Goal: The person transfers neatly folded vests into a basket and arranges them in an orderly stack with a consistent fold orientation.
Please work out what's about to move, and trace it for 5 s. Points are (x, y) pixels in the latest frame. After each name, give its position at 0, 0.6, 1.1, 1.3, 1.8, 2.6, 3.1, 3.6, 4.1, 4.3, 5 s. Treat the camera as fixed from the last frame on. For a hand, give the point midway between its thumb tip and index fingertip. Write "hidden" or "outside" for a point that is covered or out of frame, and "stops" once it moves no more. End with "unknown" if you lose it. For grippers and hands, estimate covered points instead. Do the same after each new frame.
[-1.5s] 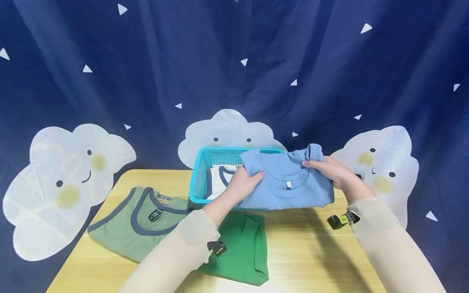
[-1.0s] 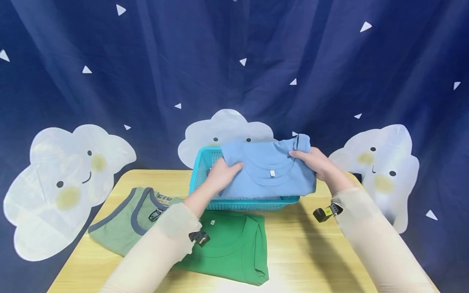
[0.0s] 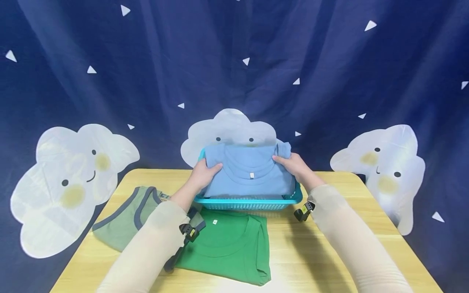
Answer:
folded light blue vest: (248, 172) (249, 179) (248, 181) (248, 182) (246, 183) stops
left hand: (214, 161) (216, 167) (216, 170) (214, 170) (212, 170) (210, 170) (218, 169) (226, 180) (227, 187) stops
right hand: (276, 156) (274, 162) (270, 167) (270, 168) (273, 166) (274, 170) (267, 169) (262, 183) (263, 187) stops

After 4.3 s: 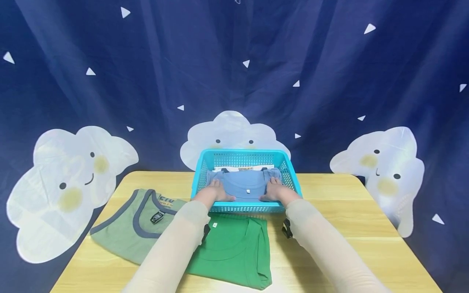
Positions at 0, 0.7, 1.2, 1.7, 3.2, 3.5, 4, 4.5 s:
right hand: (263, 189) (263, 190) (264, 190) (263, 189) (260, 188) (257, 192) (249, 199) (239, 208)

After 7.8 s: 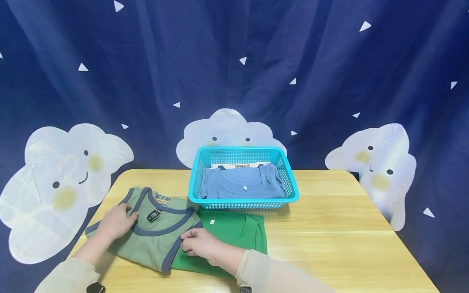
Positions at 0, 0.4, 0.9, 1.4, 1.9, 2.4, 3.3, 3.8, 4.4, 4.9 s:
left hand: (130, 210) (125, 208) (120, 207) (118, 208) (118, 209) (118, 211) (121, 207) (126, 209) (138, 213) (144, 215)
right hand: (178, 245) (182, 236) (189, 230) (189, 231) (188, 231) (181, 233) (173, 230) (164, 229) (158, 232) (161, 232)

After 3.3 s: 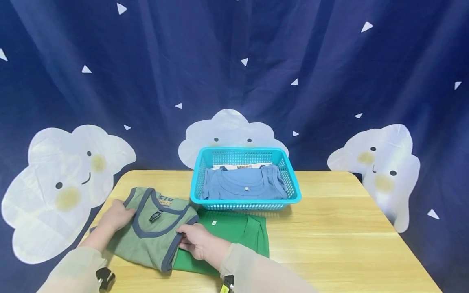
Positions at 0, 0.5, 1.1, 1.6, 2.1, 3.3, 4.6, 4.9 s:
olive green vest with navy trim: (151, 229) (151, 230) (151, 230) (150, 231) (148, 232) (152, 212) (190, 185) (202, 179)
left hand: (123, 207) (128, 210) (140, 214) (146, 215) (144, 216) (135, 195) (171, 170) (179, 165)
right hand: (175, 231) (165, 230) (160, 232) (163, 233) (163, 230) (164, 204) (208, 174) (220, 170)

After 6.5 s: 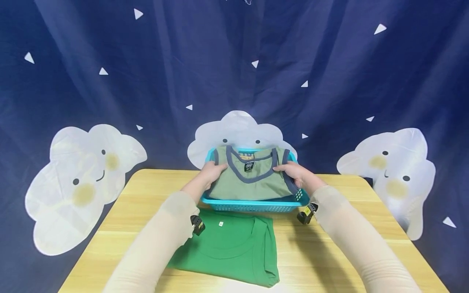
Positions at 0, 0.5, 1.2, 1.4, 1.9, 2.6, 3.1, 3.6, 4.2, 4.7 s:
left hand: (219, 163) (220, 169) (221, 173) (220, 173) (219, 173) (223, 170) (237, 181) (234, 185) stops
right hand: (274, 167) (280, 169) (278, 175) (279, 173) (281, 174) (284, 168) (267, 178) (268, 182) stops

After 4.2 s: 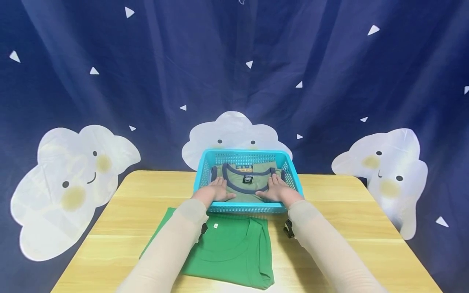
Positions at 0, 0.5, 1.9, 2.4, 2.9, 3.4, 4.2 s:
left hand: (229, 187) (230, 187) (219, 191) (209, 204) (190, 217) (185, 235) (172, 236)
right hand: (262, 184) (263, 184) (269, 190) (272, 204) (272, 222) (268, 233) (264, 240)

